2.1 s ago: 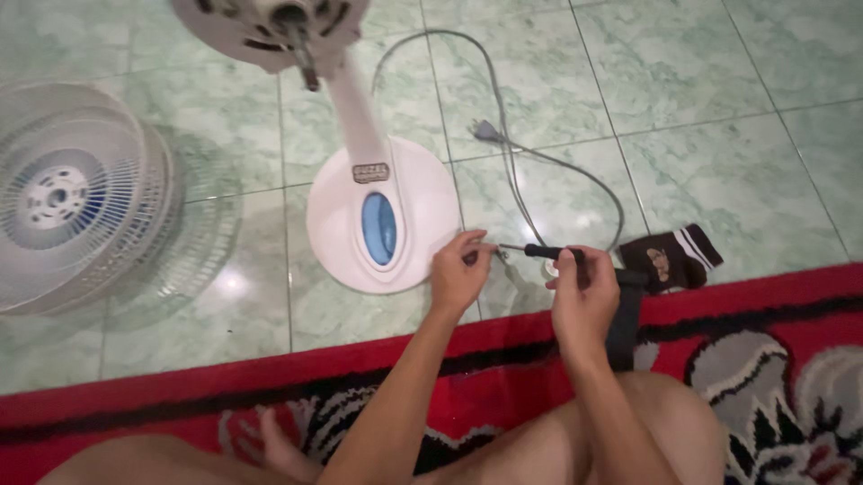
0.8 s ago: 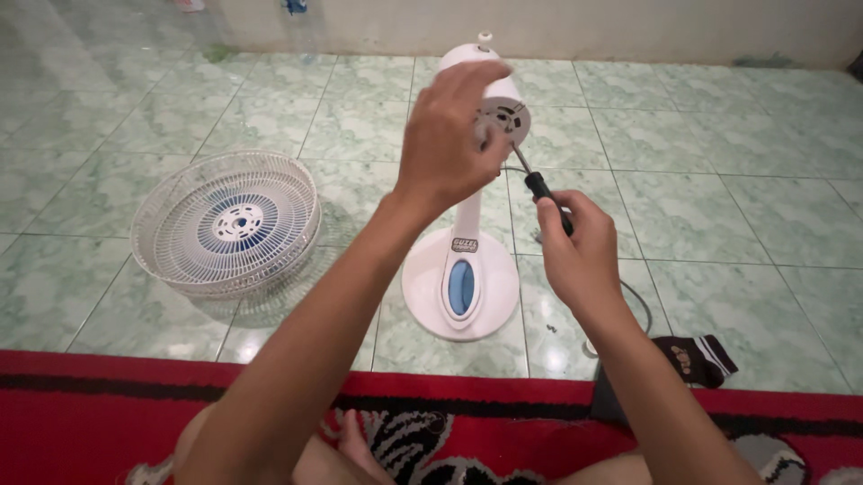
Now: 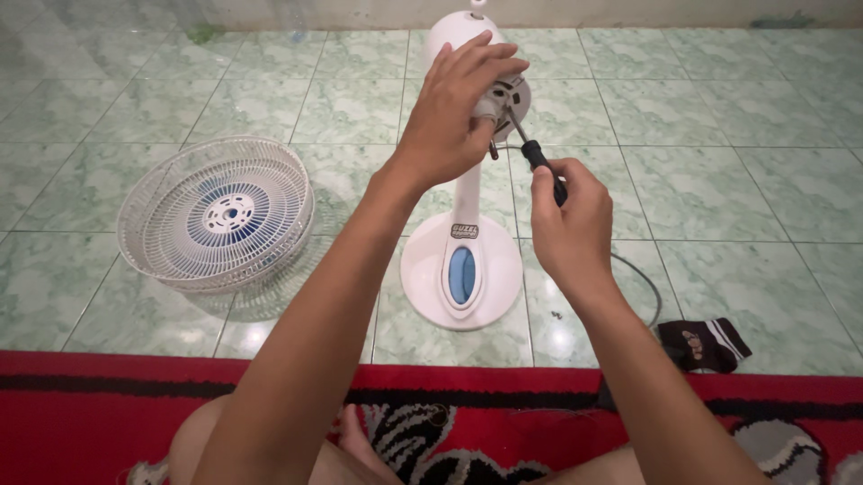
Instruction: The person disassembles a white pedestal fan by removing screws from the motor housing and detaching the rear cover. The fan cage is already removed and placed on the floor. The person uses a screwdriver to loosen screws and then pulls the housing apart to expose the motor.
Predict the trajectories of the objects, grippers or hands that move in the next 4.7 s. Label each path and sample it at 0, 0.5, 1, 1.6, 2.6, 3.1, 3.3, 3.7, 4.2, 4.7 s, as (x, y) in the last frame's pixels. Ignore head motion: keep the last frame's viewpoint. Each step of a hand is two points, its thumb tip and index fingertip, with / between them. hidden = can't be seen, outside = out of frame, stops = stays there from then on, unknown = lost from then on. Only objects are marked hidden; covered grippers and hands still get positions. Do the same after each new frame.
left hand: (470, 120)/(520, 65) (470, 120)/(520, 67) (514, 142)/(519, 71) (517, 147)/(519, 72) (514, 158)/(524, 88) (523, 156)/(510, 18) (516, 154)/(527, 65) (519, 157)/(532, 134) (521, 158)/(527, 133) (524, 161)/(521, 53)
right hand: (539, 169)/(538, 176) (537, 170)/(538, 176) (533, 168)/(538, 165) (539, 170)/(539, 174) (525, 158)/(528, 178) (529, 148)/(545, 176) (528, 153)/(544, 163) (523, 161)/(545, 153) (556, 157)/(548, 197) (543, 178)/(564, 184)

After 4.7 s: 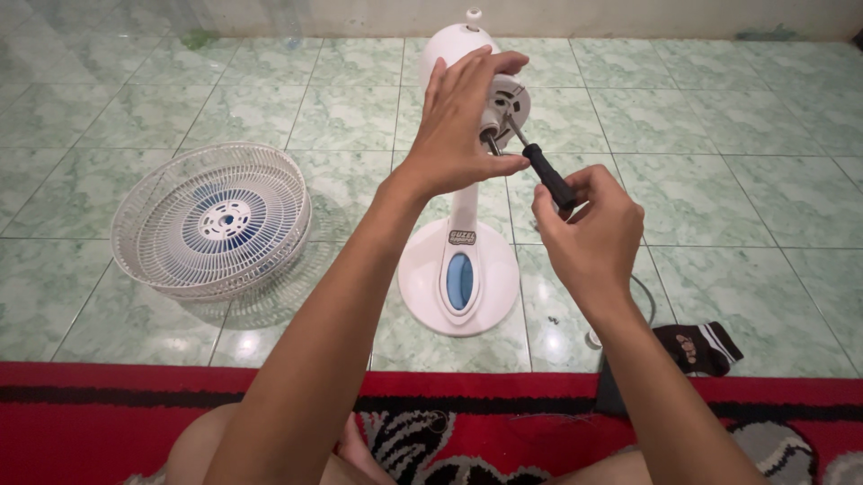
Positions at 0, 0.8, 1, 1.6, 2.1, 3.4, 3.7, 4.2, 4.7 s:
left hand: (522, 170)/(520, 66) (494, 144)/(468, 136) (523, 174)/(519, 203) (535, 169)/(543, 187) (545, 165)/(554, 187) (543, 167)/(554, 182) (532, 168)/(545, 180) (544, 173)/(555, 187) (533, 176)/(569, 175)
right hand: (541, 187)/(561, 192) (547, 175)/(579, 160) (538, 183)/(577, 161) (549, 186)/(557, 213) (537, 194)/(557, 214) (545, 191)/(554, 216) (569, 179)/(550, 227) (554, 186)/(557, 212) (570, 181)/(545, 221)

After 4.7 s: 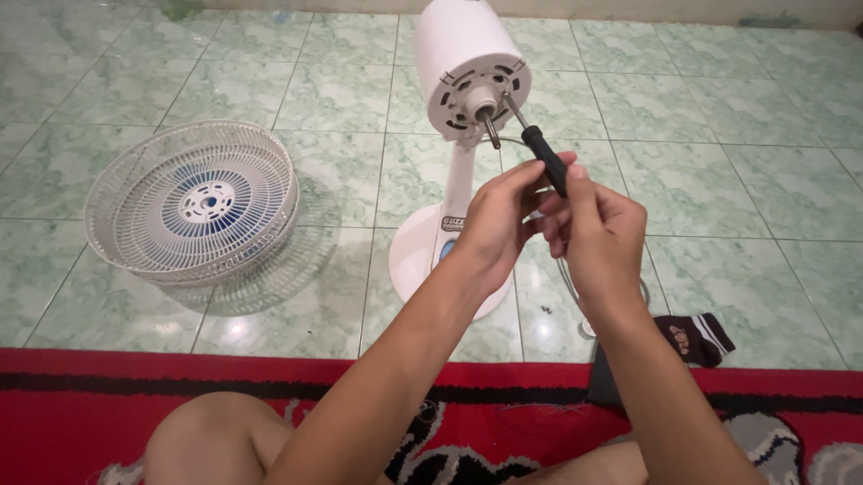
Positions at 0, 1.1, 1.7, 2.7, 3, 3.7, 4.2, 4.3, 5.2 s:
left hand: (537, 162)/(575, 161) (538, 159)/(547, 173) (526, 162)/(561, 162) (543, 156)/(554, 174) (534, 163)/(558, 165) (534, 160)/(551, 173) (540, 155)/(549, 172) (542, 153)/(550, 170) (515, 167)/(515, 146)
right hand: (576, 168)/(549, 210) (545, 185)/(547, 209) (567, 171)/(540, 212) (553, 183)/(553, 204) (575, 175)/(545, 210) (550, 187)/(566, 197) (553, 179)/(553, 211) (551, 180)/(555, 208) (572, 175)/(544, 210)

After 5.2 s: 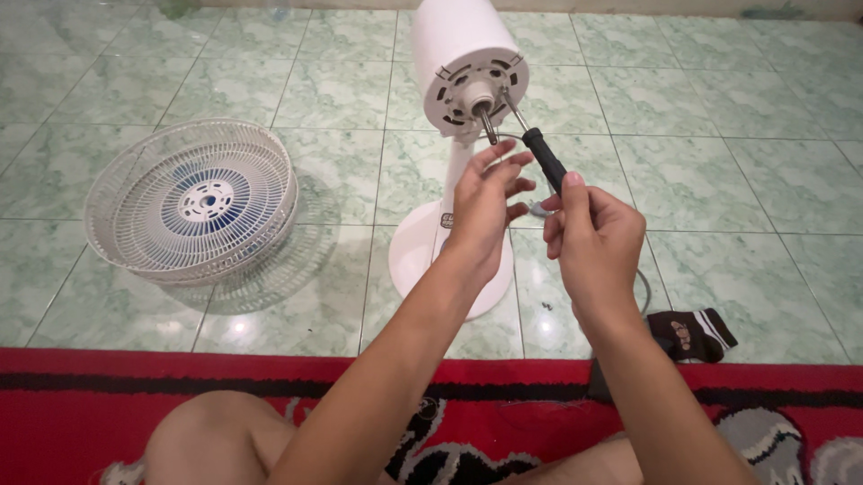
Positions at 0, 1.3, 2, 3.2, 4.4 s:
black-handled screwdriver: (537, 145) (551, 139) (583, 263) (687, 341) (703, 310)
left hand: (513, 165)/(513, 144) (525, 157)/(491, 98) (430, 254)/(432, 246) (586, 318)/(585, 304) (631, 313)/(630, 311)
right hand: (571, 173)/(543, 209) (586, 168)/(560, 204) (610, 276)/(591, 298) (760, 356)/(755, 359) (755, 311)/(750, 308)

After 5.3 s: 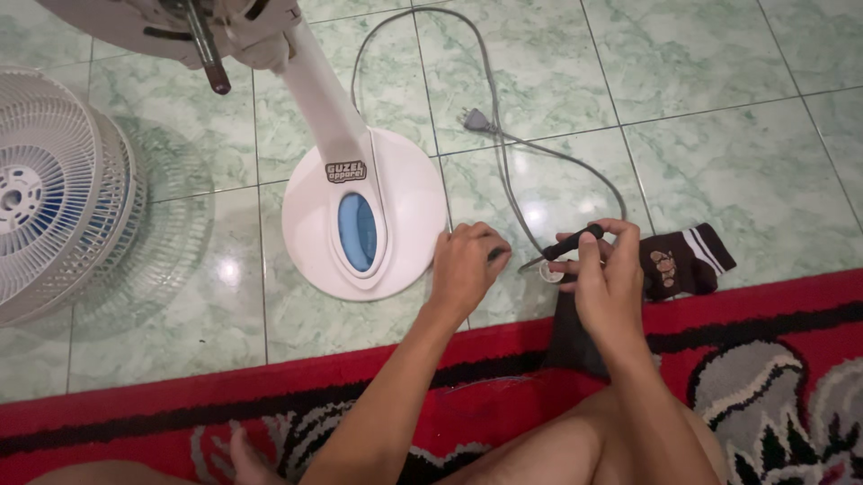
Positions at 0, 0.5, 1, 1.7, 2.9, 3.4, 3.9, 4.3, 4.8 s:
black-handled screwdriver: (560, 248) (563, 243) (488, 242) (232, 200) (231, 138) (231, 140) (216, 137) (217, 128) (236, 124)
left hand: (505, 258)/(505, 253) (506, 271)/(502, 232) (435, 236)/(436, 221) (170, 129)/(127, 77) (232, 85)/outside (229, 77)/outside (228, 74)/outside (225, 72)/outside (226, 70)/outside
right hand: (587, 235)/(593, 227) (598, 234)/(603, 227) (512, 241)/(518, 232) (278, 238)/(304, 302) (253, 175)/(305, 247) (244, 179)/(315, 236) (225, 181)/(302, 230) (248, 126)/(284, 220) (239, 163)/(314, 212)

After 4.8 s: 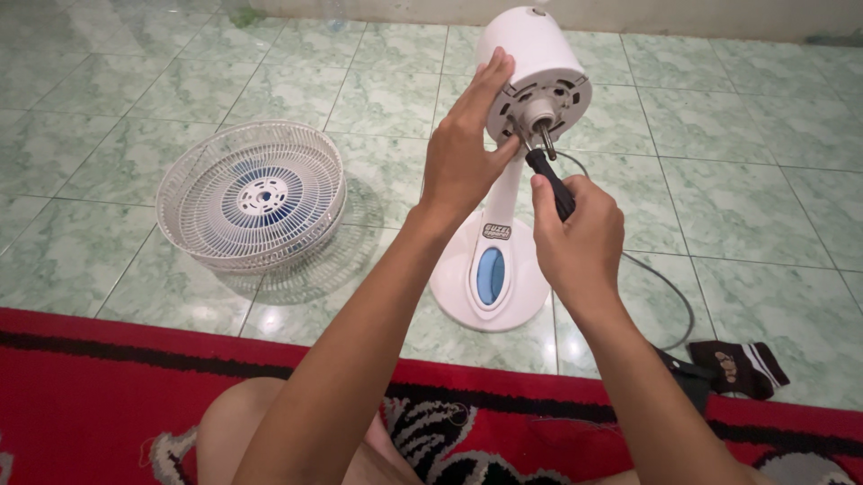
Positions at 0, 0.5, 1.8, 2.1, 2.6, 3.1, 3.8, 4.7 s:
left hand: (520, 143)/(510, 59) (517, 142)/(512, 59) (521, 140)/(512, 56) (524, 160)/(536, 135) (539, 157)/(515, 153) (521, 175)/(531, 140) (525, 175)/(527, 149) (524, 177)/(527, 147)
right hand: (536, 179)/(551, 215) (546, 157)/(538, 221) (536, 183)/(561, 203) (534, 181)/(557, 194) (547, 177)/(557, 214) (520, 193)/(557, 185) (527, 188)/(541, 211) (529, 187)/(545, 211)

